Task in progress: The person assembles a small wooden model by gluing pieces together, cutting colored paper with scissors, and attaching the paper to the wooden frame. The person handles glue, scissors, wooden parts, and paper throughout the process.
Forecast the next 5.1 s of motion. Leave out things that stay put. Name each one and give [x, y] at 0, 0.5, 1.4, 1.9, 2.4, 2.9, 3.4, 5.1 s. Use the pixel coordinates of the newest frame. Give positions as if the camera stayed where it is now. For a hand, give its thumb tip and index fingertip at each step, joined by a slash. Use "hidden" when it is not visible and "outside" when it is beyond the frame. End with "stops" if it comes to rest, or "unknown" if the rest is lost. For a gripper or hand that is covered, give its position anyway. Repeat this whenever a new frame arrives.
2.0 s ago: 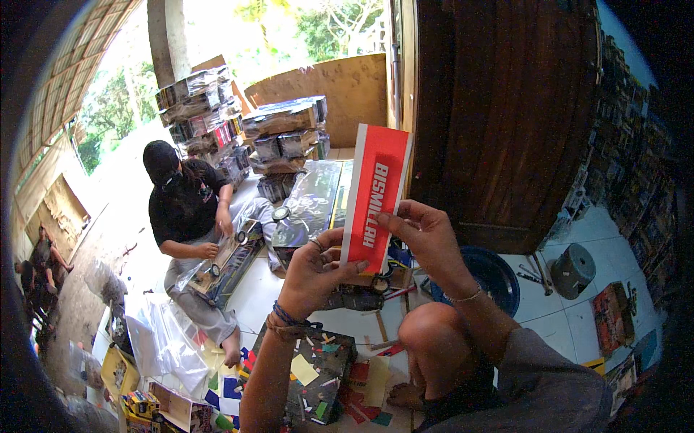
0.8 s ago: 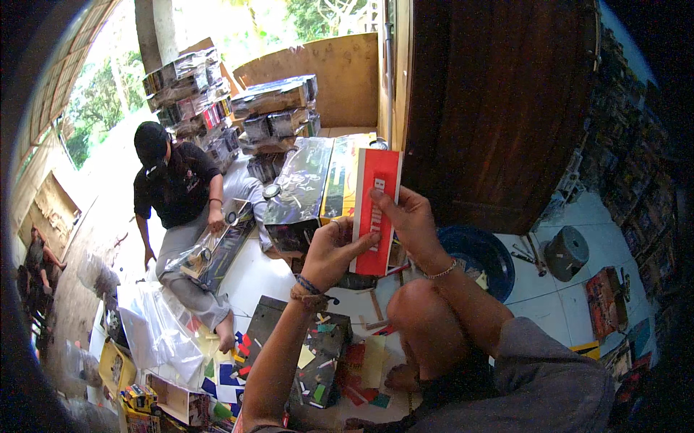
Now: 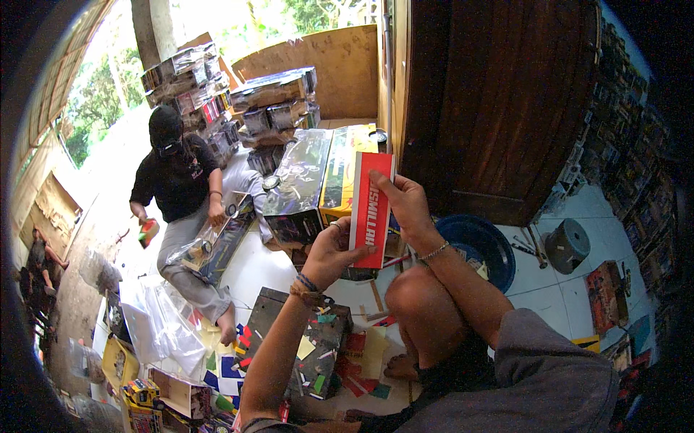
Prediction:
wooden frame with red BISMILLAH sticker: [372, 210] [363, 215] [353, 229] [317, 215] [309, 214] [308, 212] [234, 170] [279, 239]
left hand: [373, 245]/[366, 223] [366, 242]/[360, 227] [354, 229]/[350, 216] [323, 214]/[322, 208] [314, 212]/[310, 209] [316, 214]/[308, 205] [248, 198]/[225, 196] [264, 268]/[260, 258]
right hand: [377, 180]/[374, 194] [368, 186]/[363, 184] [356, 206]/[349, 199] [337, 241]/[338, 235] [331, 248]/[325, 236] [324, 255]/[310, 242] [239, 235]/[218, 196] [284, 256]/[276, 243]

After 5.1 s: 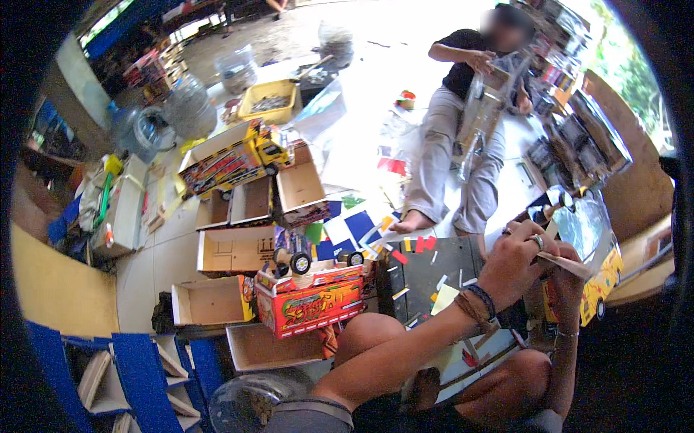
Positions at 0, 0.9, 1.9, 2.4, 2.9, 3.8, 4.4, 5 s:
wooden frame with red BISMILLAH sticker: [566, 261] [529, 275] [526, 241] [527, 238] [524, 238] stops
left hand: [544, 261]/[552, 253] [544, 260]/[544, 242] [532, 232]/[528, 224] [528, 232]/[528, 228] [528, 231]/[523, 218] [531, 225]/[527, 218] [533, 227]/[525, 216] [526, 224]/[516, 215]
right hand: [542, 262]/[550, 249] [554, 267]/[555, 259] [519, 250]/[521, 233] [518, 253]/[519, 234] [512, 259]/[511, 253] [514, 255]/[517, 240] [512, 255]/[515, 244] [510, 255]/[507, 242]

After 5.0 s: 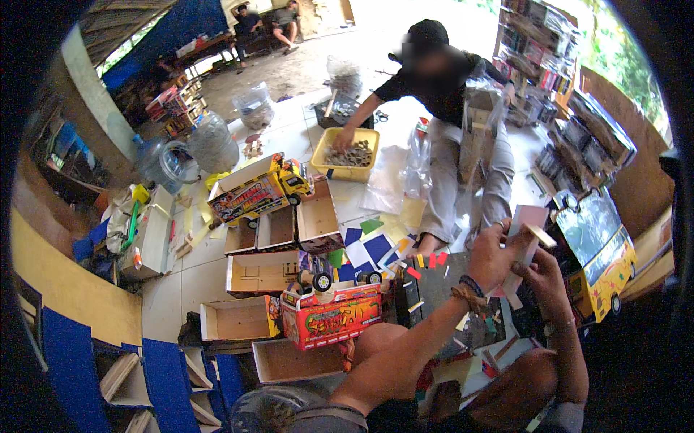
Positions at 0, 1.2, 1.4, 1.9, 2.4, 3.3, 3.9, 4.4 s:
wooden frame with red BISMILLAH sticker: [525, 242] [441, 214] [472, 242] [439, 301] [445, 302] [439, 280] [431, 287] [429, 305]
left hand: [526, 233]/[518, 226] [442, 196]/[430, 170] [469, 234]/[466, 211] [444, 306]/[441, 289] [457, 307]/[462, 286] [449, 278]/[448, 258] [442, 281]/[438, 268] [444, 295]/[435, 280]
right hand: [514, 265]/[512, 253] [513, 345]/[511, 345] [479, 370]/[480, 371] [474, 367]/[476, 355] [500, 371]/[502, 362] [464, 374]/[461, 375] [452, 346]/[456, 325] [391, 377]/[392, 364]

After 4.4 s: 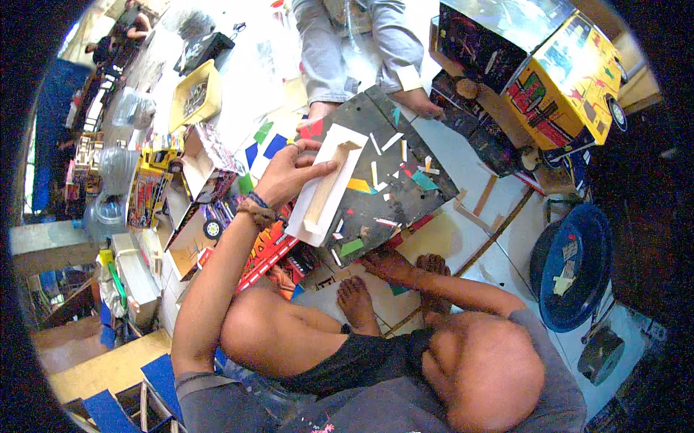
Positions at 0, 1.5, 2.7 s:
wooden frame with red BISMILLAH sticker: [326, 185] [363, 207] [363, 185]
red utility knife: hidden [442, 234] [420, 231]
left hand: [333, 166]/[324, 152] [369, 199]/[359, 157] [352, 192]/[353, 168]
right hand: [364, 272]/[363, 256] [445, 249]/[444, 235] [433, 245]/[423, 220]

